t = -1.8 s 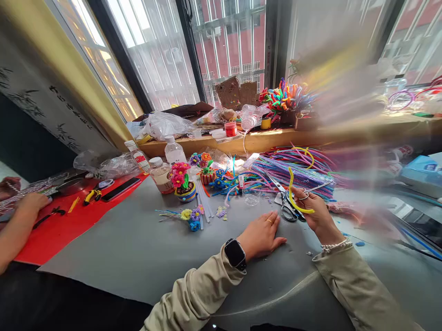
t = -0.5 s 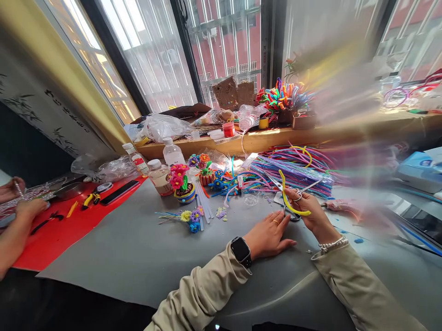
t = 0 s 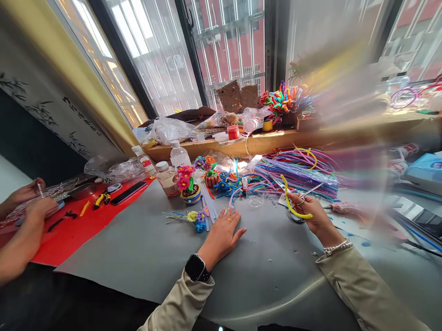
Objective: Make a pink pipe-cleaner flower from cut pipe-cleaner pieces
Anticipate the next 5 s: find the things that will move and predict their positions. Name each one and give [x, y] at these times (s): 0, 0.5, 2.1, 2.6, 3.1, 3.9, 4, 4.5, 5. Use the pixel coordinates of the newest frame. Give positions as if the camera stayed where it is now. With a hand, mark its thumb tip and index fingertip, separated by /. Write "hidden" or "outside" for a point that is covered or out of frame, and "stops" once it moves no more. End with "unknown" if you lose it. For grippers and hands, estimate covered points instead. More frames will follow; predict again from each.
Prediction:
yellow pipe cleaner: [289, 205] [288, 206] [283, 200] [284, 185] [286, 178] [242, 181] [238, 181] hidden hidden
left hand: [245, 231]/[243, 216] [234, 227]/[224, 209] [233, 207]/[229, 200] [218, 190]/[219, 190] [281, 195]/[275, 197] unknown
right hand: [287, 195]/[287, 198] [287, 195]/[288, 200] [284, 197]/[283, 200] [286, 178]/[286, 184] [286, 177]/[285, 181] [282, 183]/[284, 192] [282, 184]/[283, 191] [294, 187]/[293, 191] [294, 191]/[293, 193]

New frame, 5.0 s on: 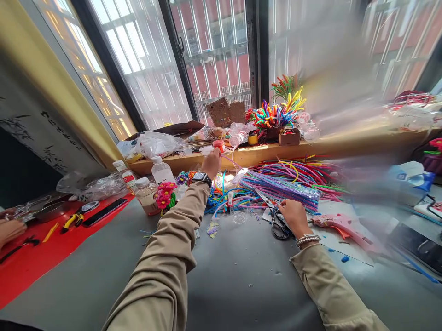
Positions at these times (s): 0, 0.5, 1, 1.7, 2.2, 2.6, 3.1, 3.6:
pink pipe cleaner: [229, 160] [227, 150] [259, 188] [258, 180] [268, 179] [295, 203] [282, 201] [206, 153]
left hand: [220, 156]/[221, 156] [222, 149]/[225, 148] [251, 180]/[253, 180] unknown
right hand: [280, 205]/[279, 208] [278, 203]/[278, 202] [260, 199]/[259, 199] [293, 185]/[285, 187] [278, 191]/[275, 186] [275, 195]/[271, 191] [309, 177]/[308, 179] unknown

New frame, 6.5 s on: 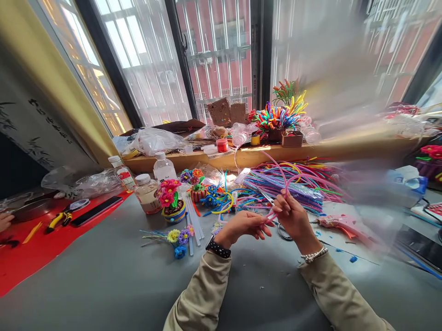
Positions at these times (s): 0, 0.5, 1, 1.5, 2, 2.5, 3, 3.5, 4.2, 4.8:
pink pipe cleaner: [272, 214] [278, 184] [279, 184] [259, 192] [259, 195] [259, 192] [254, 192] [253, 192] [253, 199] [249, 203]
pink pipe cleaner: [284, 179] [301, 184] [276, 201] [295, 203] [293, 197] [266, 205] [262, 209] [261, 210] [257, 210] [251, 208]
left hand: [267, 217]/[274, 227] [246, 196]/[250, 200] [245, 197]/[251, 200] [247, 197]/[249, 203] [259, 203]/[254, 199] [251, 199]/[253, 199] [243, 196]/[243, 194] [241, 195]/[244, 195] stops
right hand: [285, 192]/[286, 196] [296, 190]/[297, 192] [274, 194]/[277, 180] [296, 185]/[294, 191] [304, 185]/[300, 193] [277, 194]/[271, 198] [274, 196]/[270, 207] [269, 200]/[267, 210] [252, 219]/[253, 204] [251, 216]/[258, 233]

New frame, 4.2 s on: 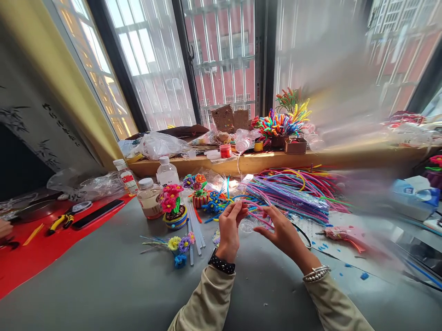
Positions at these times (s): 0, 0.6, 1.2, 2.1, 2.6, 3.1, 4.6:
pink pipe cleaner: [257, 206] [253, 210] [252, 225] [258, 234] [258, 234] [259, 230] [277, 212]
pink pipe cleaner: [261, 218] [255, 216] [252, 226] [259, 236] [259, 236] [261, 232] [278, 213]
left hand: [242, 202]/[244, 202] [243, 202]/[246, 200] [256, 207]/[264, 212] [266, 214]/[267, 211] [266, 214]/[271, 219] [267, 216]/[272, 224] [271, 221]/[277, 232]
right hand: [256, 228]/[257, 212] [255, 224]/[262, 242] [263, 216]/[256, 215] [266, 217]/[262, 221] [266, 219]/[263, 222] [267, 215]/[265, 216] [279, 205]/[274, 208]

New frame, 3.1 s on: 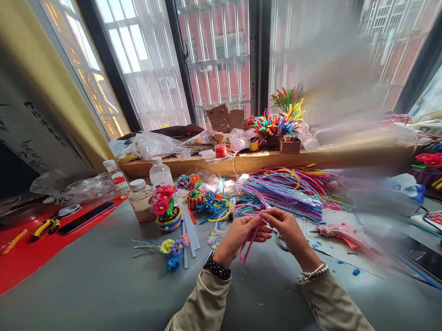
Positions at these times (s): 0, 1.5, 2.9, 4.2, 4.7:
pink pipe cleaner: [254, 231] [271, 212] [271, 214] [275, 220] [269, 230]
pink pipe cleaner: [256, 233] [273, 213] [272, 215] [277, 221] [269, 231]
left hand: [262, 216]/[266, 225] [266, 221]/[272, 232] [264, 221]/[262, 222] [269, 235]/[270, 237] [274, 241]/[273, 244]
right hand: [262, 215]/[260, 217] [273, 205]/[269, 208] [288, 200]/[284, 202] [288, 199]/[284, 204] [270, 209]/[267, 211]

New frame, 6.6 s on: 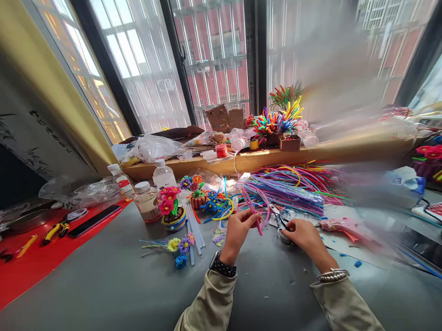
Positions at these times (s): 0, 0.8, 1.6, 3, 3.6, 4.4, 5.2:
pink pipe cleaner: [253, 210] [269, 207] [238, 191] [223, 187] [224, 188] [223, 190] [226, 190]
pink pipe cleaner: [256, 211] [270, 209] [240, 192] [225, 188] [225, 188] stops
black-handled scissors: [280, 220] [290, 207] [278, 205] [254, 229] [257, 228] [260, 225] [254, 225]
left hand: [261, 214]/[262, 215] [278, 220]/[277, 226] [235, 190]/[232, 192] [218, 188]/[216, 190] [217, 188]/[216, 190] [225, 187]/[223, 190] [224, 188]/[225, 187]
right hand: [283, 229]/[286, 231] [288, 212]/[287, 215] [278, 218]/[277, 214] [305, 261]/[268, 254] [306, 261]/[268, 253] [306, 254]/[270, 246] [298, 268]/[268, 251]

